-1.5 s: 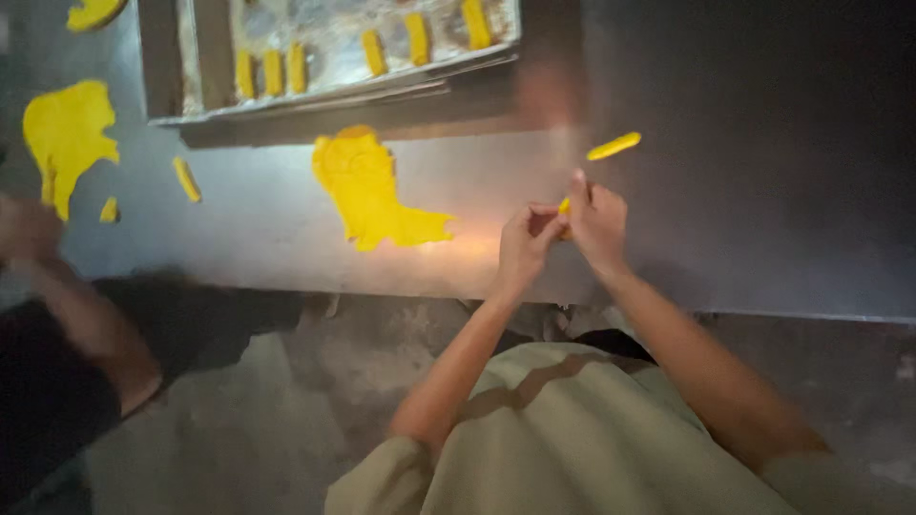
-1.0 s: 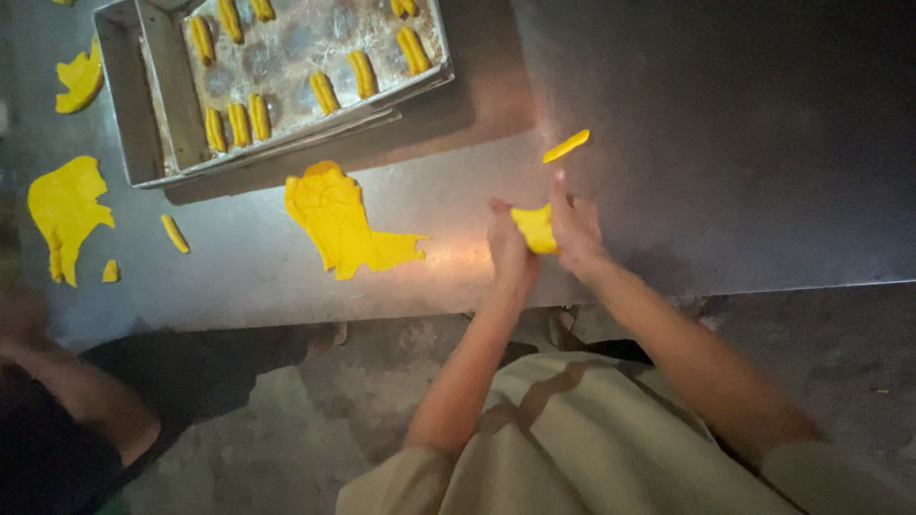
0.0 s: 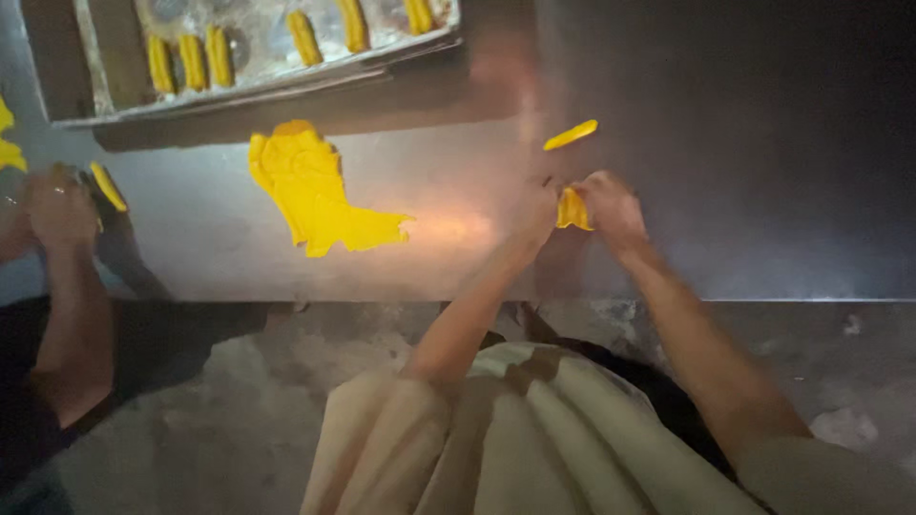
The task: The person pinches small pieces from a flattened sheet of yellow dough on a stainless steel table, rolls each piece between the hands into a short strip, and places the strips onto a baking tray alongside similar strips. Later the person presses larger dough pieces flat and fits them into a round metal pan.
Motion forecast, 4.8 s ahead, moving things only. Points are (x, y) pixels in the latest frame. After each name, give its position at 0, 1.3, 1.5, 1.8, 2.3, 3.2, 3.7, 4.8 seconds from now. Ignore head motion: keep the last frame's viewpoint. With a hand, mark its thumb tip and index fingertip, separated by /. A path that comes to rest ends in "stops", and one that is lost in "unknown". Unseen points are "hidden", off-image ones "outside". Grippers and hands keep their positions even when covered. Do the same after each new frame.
yellow dough piece: (574, 209) (559, 213) (573, 230) (594, 256) (567, 255) stops
yellow dough strip: (571, 134) (571, 134) (571, 134) (571, 134) (570, 139) (595, 166) (615, 207) (589, 211)
left hand: (559, 201)/(562, 179) (394, 286)/(396, 267) (391, 284)/(396, 261) (415, 277)/(424, 264) (530, 229)/(539, 218) (414, 288)/(421, 277) (485, 260)/(494, 248) (579, 207)/(588, 193)
right hand: (580, 194)/(577, 187) (570, 152)/(613, 123) (559, 210)/(601, 183) (541, 225)/(572, 196) (586, 146)/(583, 129) (608, 120)/(646, 87) (590, 267)/(622, 236) (603, 219)/(607, 203)

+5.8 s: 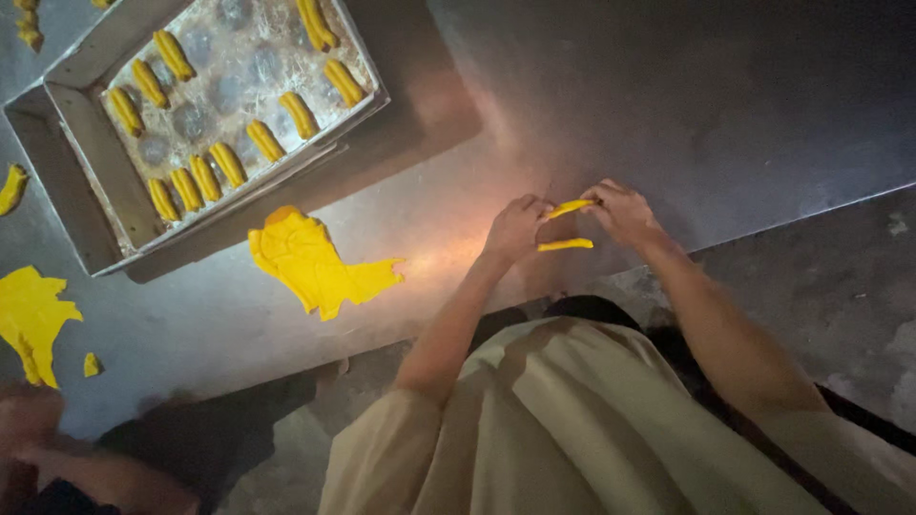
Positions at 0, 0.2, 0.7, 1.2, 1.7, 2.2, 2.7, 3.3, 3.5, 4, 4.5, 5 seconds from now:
yellow dough piece: (565, 245) (565, 245) (561, 244) (567, 245) (535, 256) (428, 208) (263, 3) (275, 44) (269, 56) stops
yellow dough strip: (568, 207) (565, 233) (560, 231) (567, 236) (531, 248) (428, 198) outside (278, 35) (277, 51) stops
flattened yellow dough sheet: (308, 265) (308, 265) (308, 265) (308, 265) (308, 265) (308, 265) (308, 265) (308, 265) (308, 265) (320, 254) (331, 259) (320, 260)
left hand: (548, 223)/(551, 208) (536, 234)/(540, 224) (535, 249)/(531, 243) (547, 252)/(544, 231) (528, 266)/(523, 247) (406, 297)/(399, 279) (336, 346)/(337, 335) (339, 338)/(341, 328) (343, 324)/(343, 312) (329, 290)/(328, 280) (317, 220)/(313, 196) (323, 220)/(320, 210)
right hand: (585, 210)/(586, 195) (591, 230)/(586, 217) (588, 248)/(588, 238) (579, 250)/(585, 230) (539, 264)/(533, 239) (433, 194)/(417, 187) outside (304, 63)/(311, 61) (327, 182)/(324, 174) (321, 199)/(331, 187) (335, 230)/(333, 214) (338, 225)/(321, 198)

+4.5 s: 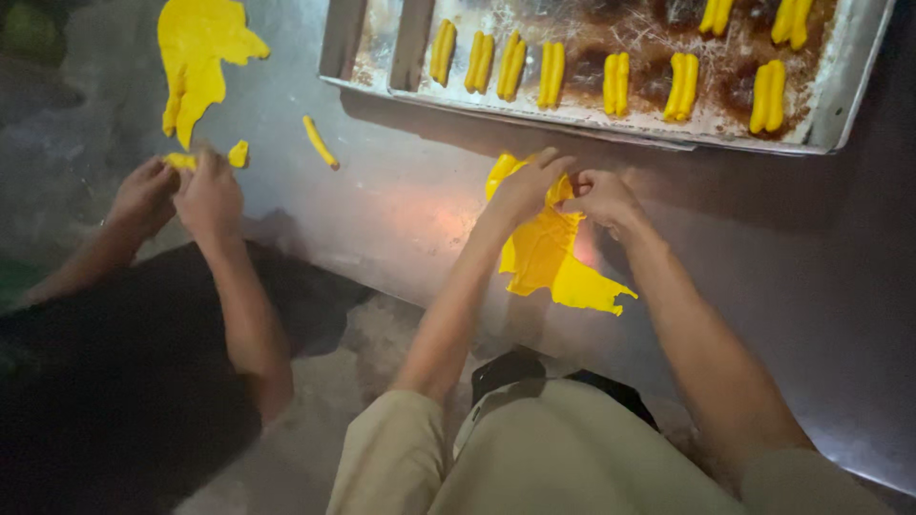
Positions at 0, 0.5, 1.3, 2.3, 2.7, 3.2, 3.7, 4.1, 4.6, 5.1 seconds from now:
yellow dough piece: hidden (573, 193) (596, 186) (762, 311) (808, 333) (799, 343) (787, 334) (778, 327) (736, 346) (828, 331)
left hand: (548, 188)/(566, 163) (556, 194)/(560, 180) (579, 171)/(574, 159) (757, 312)/(751, 305) (783, 340)/(789, 341) (788, 343)/(787, 325) (803, 317)/(793, 321) (772, 276)/(754, 304) (721, 290)/(727, 304) (742, 329)/(732, 317)
right hand: (557, 210)/(559, 189) (574, 214)/(576, 173) (605, 177)/(599, 171) (782, 313)/(780, 303) (822, 347)/(831, 333) (833, 340)/(810, 334) (854, 315)/(835, 337) (866, 284)/(803, 317) (767, 357)/(750, 339) (777, 368)/(829, 350)

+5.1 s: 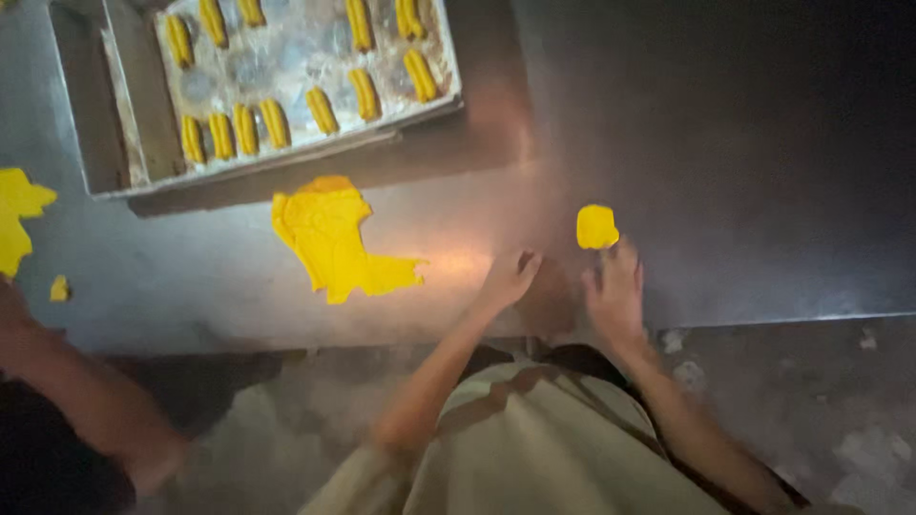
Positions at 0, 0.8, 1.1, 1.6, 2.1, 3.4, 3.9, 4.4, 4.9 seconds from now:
yellow dough piece: (597, 226) (587, 246) (581, 252) (577, 233) (588, 227) (586, 199) stops
left hand: (543, 254)/(538, 248) (571, 282)/(578, 244) (512, 304)/(516, 282) (433, 327)/(433, 309) (438, 324)/(445, 312) (355, 309)/(355, 295) (327, 274)/(328, 261) (334, 281)/(329, 271) (329, 280)/(323, 272)
right hand: (579, 273)/(606, 241) (593, 292)/(596, 253) (589, 218)/(605, 187) (585, 182)/(616, 154) (590, 166)/(620, 137) (523, 246)/(522, 225) (382, 192)/(386, 181) (398, 193)/(405, 189) (407, 281)/(407, 263)

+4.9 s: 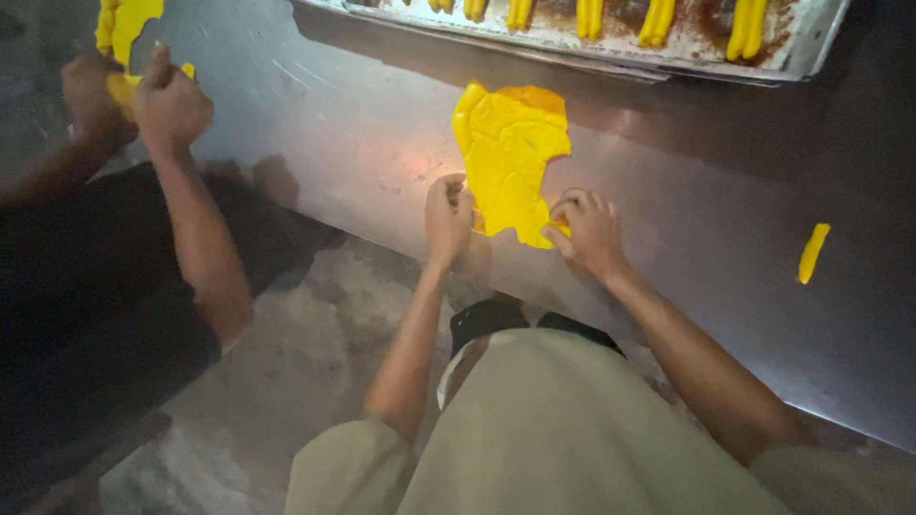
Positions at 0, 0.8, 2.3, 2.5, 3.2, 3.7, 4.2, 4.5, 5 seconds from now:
ragged yellow dough scrap: hidden (569, 244) (692, 297) (690, 295) (698, 262) (692, 259) (697, 270) (710, 267) (731, 288)
left hand: (465, 193)/(460, 180) (534, 201)/(526, 200) (699, 302)/(698, 276) (695, 298)/(694, 287) (639, 300)/(670, 289) (684, 251)/(698, 235) (694, 253)/(706, 249) (708, 256)/(717, 241) (726, 283)/(727, 245)
right hand: (547, 234)/(556, 215) (546, 235)/(554, 233) (700, 299)/(702, 286) (699, 299)/(697, 285) (701, 321)/(711, 293) (707, 253)/(716, 234) (710, 263)/(714, 250) (724, 262)/(726, 249) (746, 282)/(739, 275)

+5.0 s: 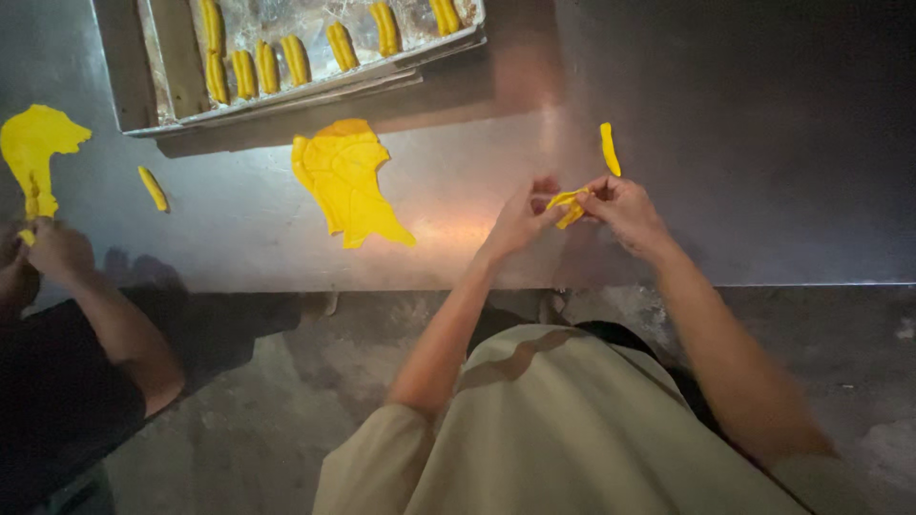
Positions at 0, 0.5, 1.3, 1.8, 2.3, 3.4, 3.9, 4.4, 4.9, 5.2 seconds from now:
ragged yellow dough scrap: (568, 207) (570, 223) (541, 223) (556, 202) stops
yellow dough piece: hidden hidden hidden hidden hidden (534, 173) (560, 192) (568, 188) (533, 244) (523, 251)
left hand: (562, 206)/(553, 176) (568, 209)/(570, 207) (530, 221)/(531, 204) (370, 215)/(369, 204) (352, 173)/(348, 160) (507, 161)/(523, 143) (551, 184)/(558, 175) (561, 187)/(567, 194) (523, 208)/(532, 227) (520, 233)/(521, 244)
right hand: (581, 199)/(579, 196) (590, 202)/(576, 213) (551, 174)/(557, 198) (488, 173)/(490, 158) (374, 147)/(394, 136) (544, 153)/(538, 147) (570, 180)/(562, 186) (581, 146)/(582, 179) (557, 205)/(536, 213) (559, 232)/(564, 226)

